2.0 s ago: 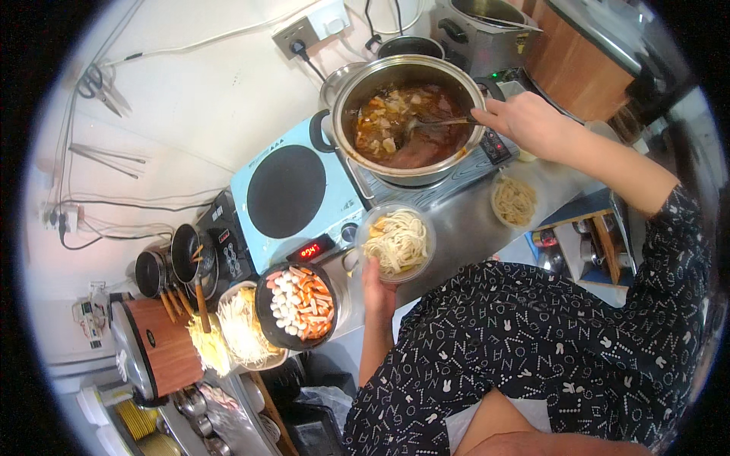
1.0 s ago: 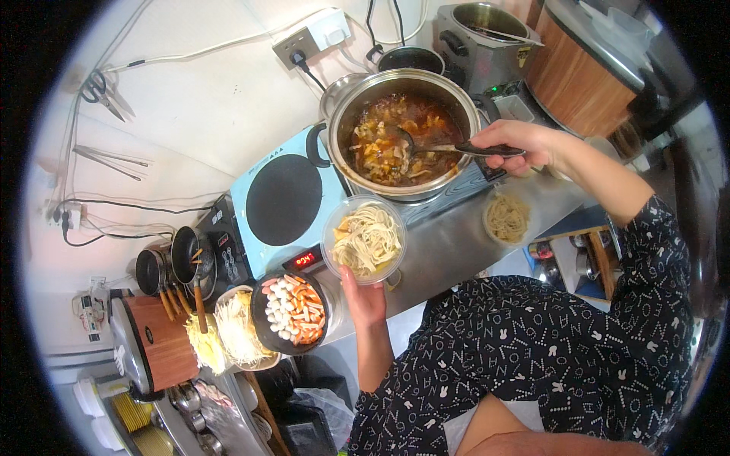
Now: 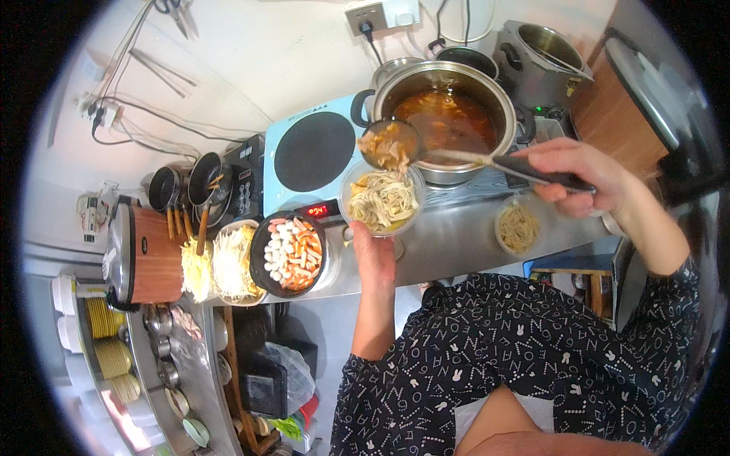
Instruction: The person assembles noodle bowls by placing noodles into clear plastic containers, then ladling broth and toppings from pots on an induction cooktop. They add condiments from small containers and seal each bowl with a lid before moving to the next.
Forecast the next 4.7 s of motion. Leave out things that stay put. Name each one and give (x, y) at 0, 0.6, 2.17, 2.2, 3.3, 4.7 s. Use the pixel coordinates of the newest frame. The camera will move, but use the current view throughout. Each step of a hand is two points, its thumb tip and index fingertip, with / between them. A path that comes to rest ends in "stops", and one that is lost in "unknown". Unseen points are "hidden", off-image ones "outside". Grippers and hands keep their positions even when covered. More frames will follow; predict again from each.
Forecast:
clear plastic bowl of noodles: (382, 198) (364, 202) (376, 198) (377, 198) (371, 202) (371, 199)
metal ladle with black handle: (468, 158) (432, 178) (497, 132) (496, 131) (422, 194) (491, 135)
left hand: (349, 221)/(362, 198) (336, 236)/(349, 207) (341, 226)/(359, 202) (342, 227)/(359, 202) (334, 233)/(358, 205) (333, 230)/(346, 200)
right hand: (532, 158)/(520, 175) (505, 216)/(477, 177) (536, 136)/(535, 148) (538, 137)/(536, 149) (498, 234)/(471, 196) (527, 145)/(512, 145)

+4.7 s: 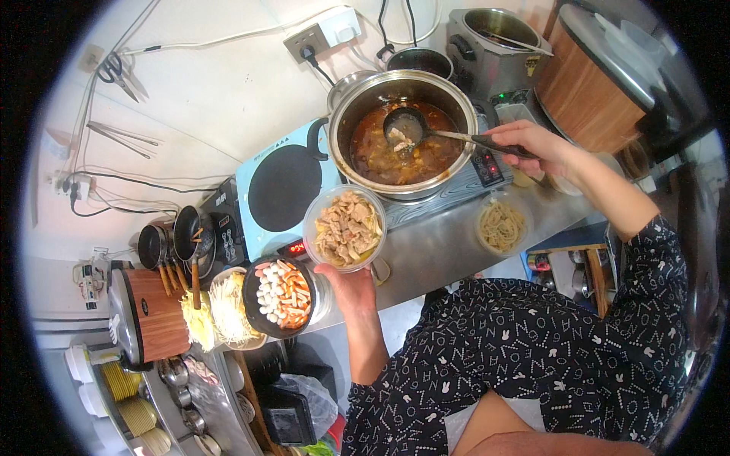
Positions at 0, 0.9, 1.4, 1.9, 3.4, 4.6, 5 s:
metal ladle with black handle: (456, 136) (406, 215) (403, 194) (402, 230) (453, 160) (413, 181) (440, 133)
right hand: (496, 139)/(481, 141) (479, 212)/(455, 205) (483, 203)/(455, 182) (494, 234)/(456, 205) (496, 160)/(480, 166) (512, 193)/(472, 164) (511, 161)/(488, 134)

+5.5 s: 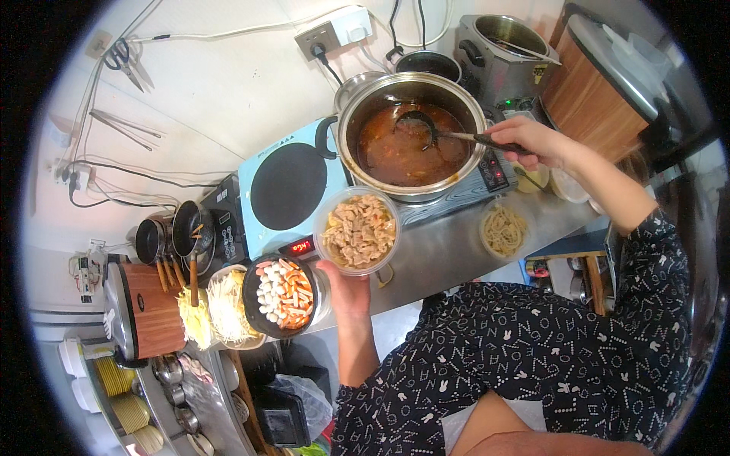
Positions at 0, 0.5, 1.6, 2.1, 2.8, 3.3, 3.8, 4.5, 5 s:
metal ladle with black handle: (462, 136) (446, 154) (446, 151) (465, 120) (430, 181) (402, 192) (420, 204) (450, 133) (434, 232)
left hand: (314, 261)/(339, 233) (326, 259)/(347, 233) (313, 267)/(335, 233) (310, 271)/(326, 235) (316, 267)/(336, 236) (318, 267)/(335, 236) (313, 259)/(331, 230) (322, 274)/(341, 238) (322, 276)/(340, 239)
right hand: (495, 137)/(489, 144) (510, 138)/(487, 153) (519, 145)/(495, 152) (500, 138)/(488, 127) (505, 166)/(481, 172) (469, 192)/(446, 183) (495, 199)/(470, 195) (518, 162)/(498, 140) (519, 231)/(490, 216)

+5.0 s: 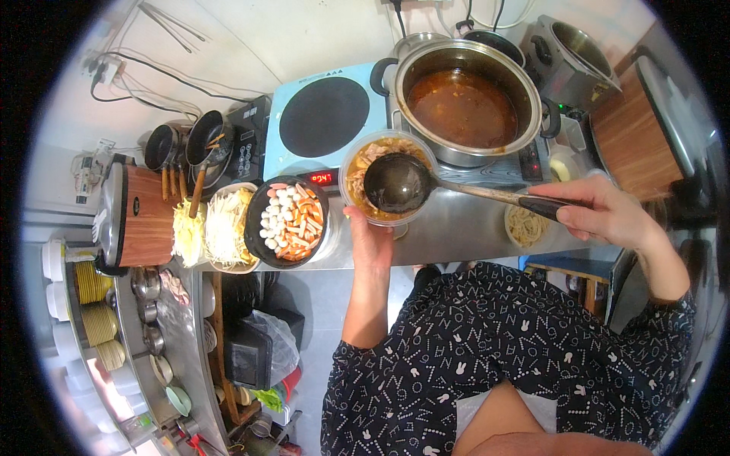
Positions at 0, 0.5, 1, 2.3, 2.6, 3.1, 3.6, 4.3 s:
metal ladle with black handle: (477, 192) (487, 178) (518, 113) (479, 185) (482, 183) (510, 128) (526, 97) (496, 126)
left hand: (341, 209)/(367, 179) (345, 203)/(369, 177) (344, 201)/(372, 178) (347, 201)/(374, 176) (349, 197)/(376, 174) (347, 194)/(376, 173) (337, 200)/(365, 174) (346, 196)/(371, 174)
right hand: (561, 217)/(534, 195) (572, 184)/(543, 179) (559, 147)/(550, 126) (559, 212)/(534, 191) (560, 209)/(535, 190) (592, 158)/(564, 149) (556, 128)/(547, 115) (570, 142)/(544, 143)

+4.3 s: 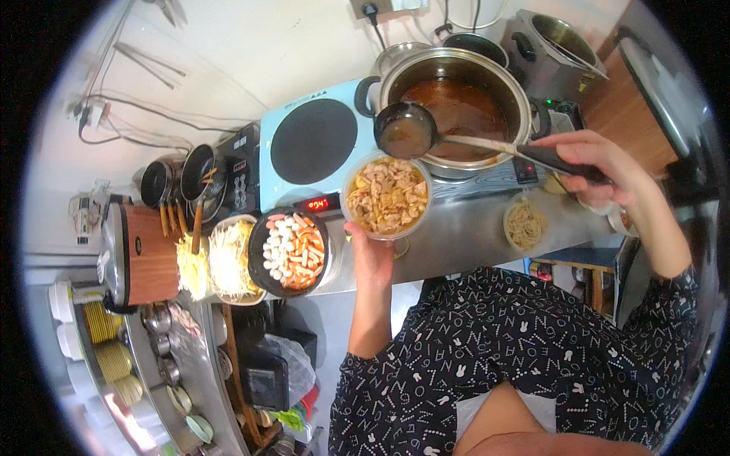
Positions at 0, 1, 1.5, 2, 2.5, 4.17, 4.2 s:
clear plastic bowl of noodles: (387, 195) (381, 194) (408, 210) (452, 219) (412, 241) (387, 212) (387, 212)
metal ladle with black handle: (485, 144) (481, 139) (499, 107) (513, 106) stops
kitchen scissors with brass-colored handles: (400, 247) (400, 247) (400, 247) (400, 247) hidden (452, 199) (451, 198)
left hand: (343, 224)/(366, 197) (339, 226)/(361, 196) (362, 241)/(384, 208) (407, 242)/(431, 214) (364, 282)/(384, 242) (337, 240)/(365, 210) (338, 240)/(366, 210)
right hand: (561, 148)/(534, 151) (565, 148)/(538, 147) (543, 127)/(528, 103) (548, 164)/(549, 156) (433, 248)/(428, 241) (496, 201)/(472, 171) (493, 197)/(466, 169)

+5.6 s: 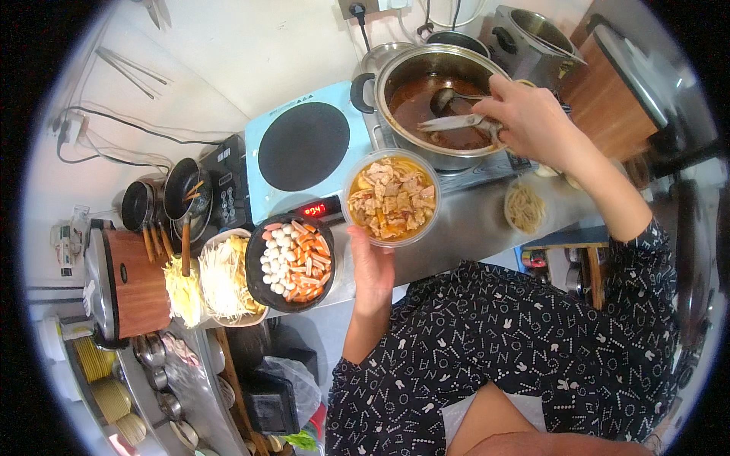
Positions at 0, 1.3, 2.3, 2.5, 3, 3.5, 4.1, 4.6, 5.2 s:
clear plastic bowl of noodles: (391, 197) (396, 202) (420, 214) (436, 214) (492, 200) (498, 195) (530, 173) (522, 173) (518, 174)
kitchen scissors with brass-colored handles: (473, 121) (425, 152) hidden hidden hidden hidden (435, 225) stops
small dark spoon: (546, 160) (546, 160) (546, 160) (540, 159) (534, 161) (534, 160) (549, 179) (556, 156) (558, 159)
left hand: (346, 225)/(370, 198) (349, 230)/(373, 202) (372, 235)/(399, 206) (388, 233)/(415, 206) (462, 208)/(467, 188) (473, 198)/(470, 185) (499, 165)/(510, 165) (495, 171)/(503, 165) (491, 171)/(495, 170)
right hand: (501, 129)/(483, 112) (457, 153)/(443, 139) (525, 203)/(524, 193) (560, 181)/(560, 171) (557, 170)/(556, 172) (557, 172)/(552, 176) (589, 186)/(584, 189) (574, 157)/(576, 150) (562, 105)/(560, 106)

